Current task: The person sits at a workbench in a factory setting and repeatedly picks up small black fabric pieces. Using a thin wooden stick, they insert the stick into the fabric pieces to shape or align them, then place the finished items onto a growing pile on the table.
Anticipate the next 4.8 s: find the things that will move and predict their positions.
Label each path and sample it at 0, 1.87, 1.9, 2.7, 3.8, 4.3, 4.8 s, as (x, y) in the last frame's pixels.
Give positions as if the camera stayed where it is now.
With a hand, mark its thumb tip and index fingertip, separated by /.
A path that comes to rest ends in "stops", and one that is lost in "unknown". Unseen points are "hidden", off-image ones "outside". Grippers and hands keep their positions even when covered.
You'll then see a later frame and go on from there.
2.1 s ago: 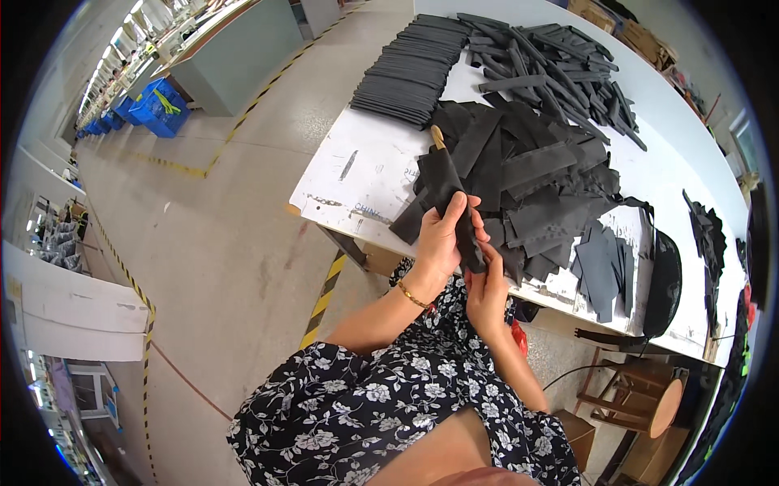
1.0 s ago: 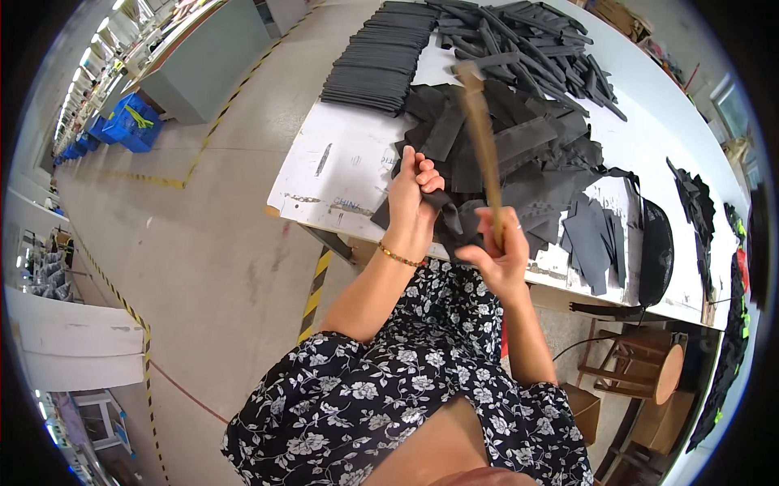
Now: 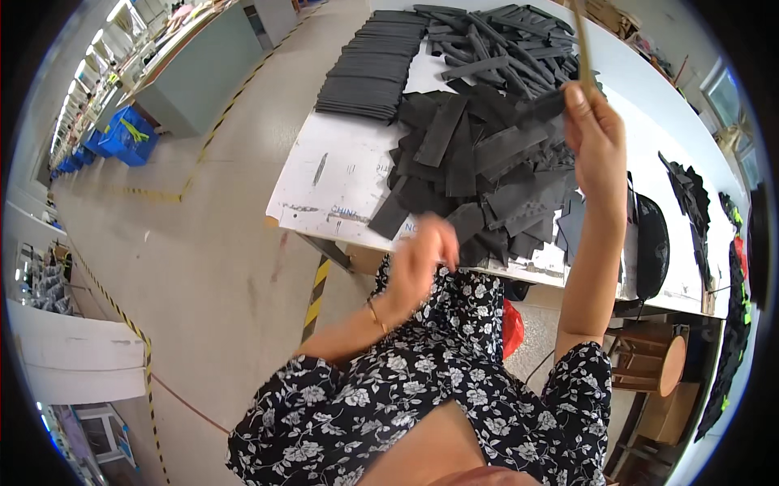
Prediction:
thin wooden stick: (583, 55) (479, 200) (483, 201) (431, 201) (447, 223) (481, 245) (514, 285)
black fabric sleeve: (441, 130) (415, 116) (417, 118) (408, 163) (420, 183) (435, 210) (460, 269)
left hand: (433, 237)/(454, 249) (435, 126)/(425, 138) (439, 129)/(428, 141) (409, 152)/(426, 158) (424, 154)/(442, 161) (450, 149)/(455, 132) (470, 283)/(454, 266)
right hand: (574, 87)/(560, 101) (515, 251)/(515, 233) (511, 249)/(513, 230) (450, 255)/(446, 247) (467, 258)/(470, 248) (506, 278)/(506, 269) (573, 311)/(564, 297)

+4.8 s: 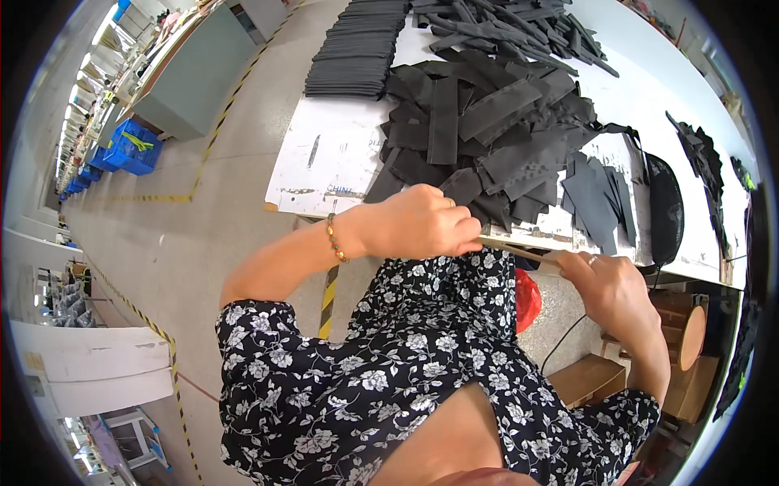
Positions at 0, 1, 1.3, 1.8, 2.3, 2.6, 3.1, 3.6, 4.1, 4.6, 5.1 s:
thin wooden stick: (517, 252) (522, 124) (635, 138) (514, 71) (577, 8) (523, 51) (498, 184) (460, 160) (421, 169) (420, 156) (424, 215)
black fabric sleeve: (456, 237) (477, 180) (612, 69) (471, 162) outside hidden hidden hidden hidden hidden hidden
black fabric sleeve: (444, 122) (444, 122) (444, 122) (444, 122) (444, 122) (445, 115) (416, 113) (440, 142) (400, 159) (404, 162) (379, 165)
left hand: (471, 251)/(452, 235) (449, 195)/(436, 199) (431, 250)/(426, 261) (458, 128)/(462, 127) (453, 168)/(464, 190) (463, 146)/(437, 145) (429, 117)/(423, 129) (451, 173)/(441, 165) (424, 169)/(444, 169) (429, 177)/(451, 181) (388, 142)/(406, 154)
right hand: (581, 277)/(570, 262) (495, 195)/(501, 163) (592, 86)/(587, 108) (479, 130)/(508, 150) outside/(553, 2) (545, 95)/(546, 88) (543, 218)/(540, 198) (496, 211)/(488, 187) (451, 221)/(447, 219) (444, 206)/(451, 192) (441, 252)/(446, 260)

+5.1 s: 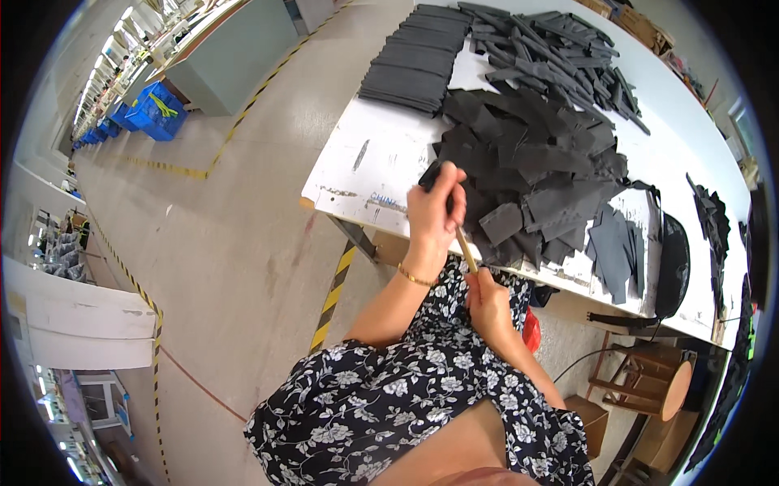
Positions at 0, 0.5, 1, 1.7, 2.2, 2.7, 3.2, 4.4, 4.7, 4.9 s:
thin wooden stick: (461, 239) (525, 257) (655, 242) (593, 55) (555, 47) (571, 103) (572, 131) (600, 78) (616, 172) (628, 206)
black fabric sleeve: (438, 185) (475, 195) (488, 175) (593, 174) (540, 135) (511, 189) (501, 182) hidden hidden hidden
black fabric sleeve: (550, 159) (550, 159) (550, 159) (550, 159) (550, 159) (550, 159) (550, 159) (550, 159) (550, 159) (578, 163)
left hand: (448, 164)/(460, 179) (459, 148)/(454, 120) (473, 192)/(463, 182) (457, 199)/(468, 207) (446, 152)/(449, 142) (503, 139)/(508, 139) (504, 142)/(508, 146) (486, 188)/(486, 186) (578, 169)/(573, 157) (578, 165)/(576, 159)
right hand: (472, 278)/(474, 286) (554, 297)/(560, 301) (619, 281)/(623, 248) (574, 97)/(579, 125) (548, 91)/(552, 103) (526, 153)/(527, 156) (537, 165)/(534, 159) (606, 107)/(599, 112) (636, 220)/(637, 210) (651, 251)/(652, 240)

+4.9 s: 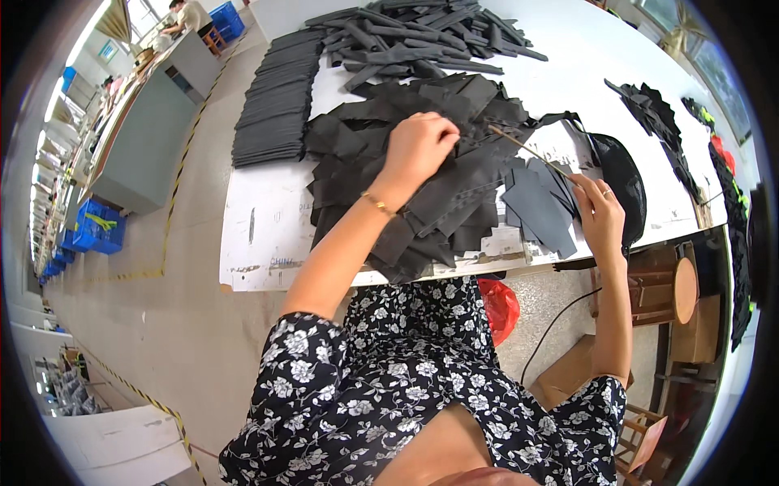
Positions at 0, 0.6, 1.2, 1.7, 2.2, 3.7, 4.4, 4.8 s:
thin wooden stick: (533, 153) (512, 176) (380, 192) (379, 242) (442, 269) (461, 106) (587, 103) (552, 77)
black fabric sleeve: (448, 139) (441, 159) (374, 190) (336, 223) (336, 230) (412, 232) (419, 262) (447, 277)
left hand: (456, 137)/(452, 132) (449, 161)/(447, 156) (380, 200)/(400, 192) (341, 196)/(355, 197) (250, 181)/(284, 177) (392, 182)/(402, 174) (435, 237)/(433, 229) (450, 267)/(457, 268)
right hand: (580, 189)/(576, 176) (563, 199)/(557, 181) (431, 241)/(419, 228) (405, 281)/(403, 286) (486, 310)/(491, 308) (432, 199)/(437, 205) (521, 131)/(508, 130) (514, 119)/(504, 121)

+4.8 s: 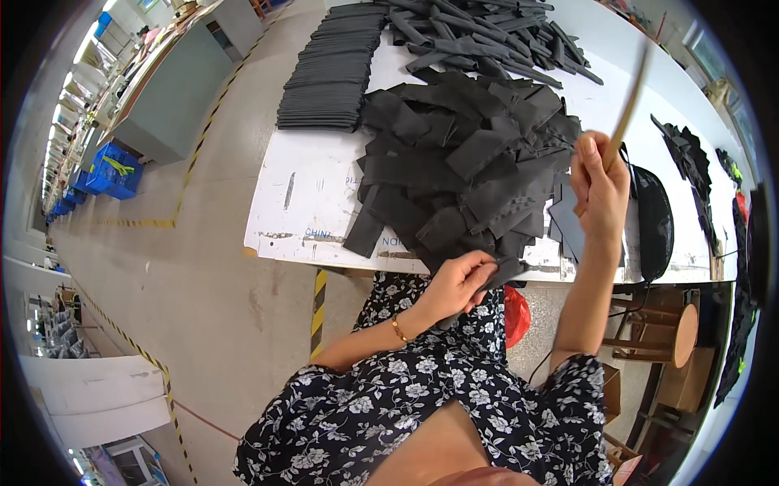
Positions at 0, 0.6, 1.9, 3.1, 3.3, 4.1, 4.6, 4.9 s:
thin wooden stick: (626, 112) (537, 118) (515, 225) (424, 251) (446, 277) (652, 203) (625, 82) (584, 6)
black fabric sleeve: (489, 277) (474, 272) hidden hidden hidden hidden hidden hidden
black fabric sleeve: hidden hidden (426, 123) (393, 224) (380, 215) (393, 179) (528, 48) hidden
left hand: (491, 267)/(496, 270) (471, 259)/(476, 272) (436, 133)/(430, 140) (372, 163)/(385, 176) (334, 145)/(359, 162) (393, 196)/(376, 205) (451, 306)/(449, 325) (443, 193)/(441, 189)
right hand: (585, 140)/(574, 140) (547, 171)/(528, 158) (559, 273)/(559, 255) (447, 297)/(451, 294) (483, 318)/(487, 319) (628, 258)/(623, 244) (620, 37)/(604, 39) (566, 8)/(560, 15)

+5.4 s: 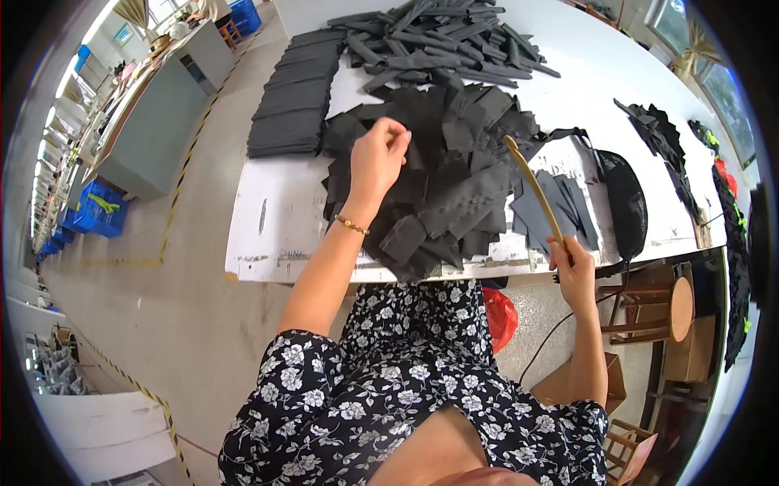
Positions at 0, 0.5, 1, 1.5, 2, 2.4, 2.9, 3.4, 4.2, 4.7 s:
thin wooden stick: (537, 192) (478, 222) (451, 193) (394, 230) (444, 278) (462, 274) (471, 271) (454, 262) (468, 262) (462, 254)
black fabric sleeve: (411, 140) (406, 166) (446, 190) (369, 223) (386, 237) (409, 254) (402, 265) (406, 265) (418, 258) (416, 252)
left hand: (408, 136)/(402, 137) (403, 150)/(399, 153) (463, 217)/(458, 212) (369, 199)/(390, 201) (348, 183)/(376, 184) (417, 272)/(402, 260) (418, 284)/(406, 263) (399, 257)/(399, 248) (397, 249)/(392, 250) (393, 241)/(387, 242)
right hand: (554, 244)/(550, 241) (522, 268)/(523, 258) (492, 252)/(490, 232) (422, 283)/(420, 280) (471, 322)/(472, 327) (505, 297)/(517, 296) (533, 294)/(534, 282) (496, 271)/(491, 261) (507, 273)/(504, 265) (504, 266)/(500, 261)

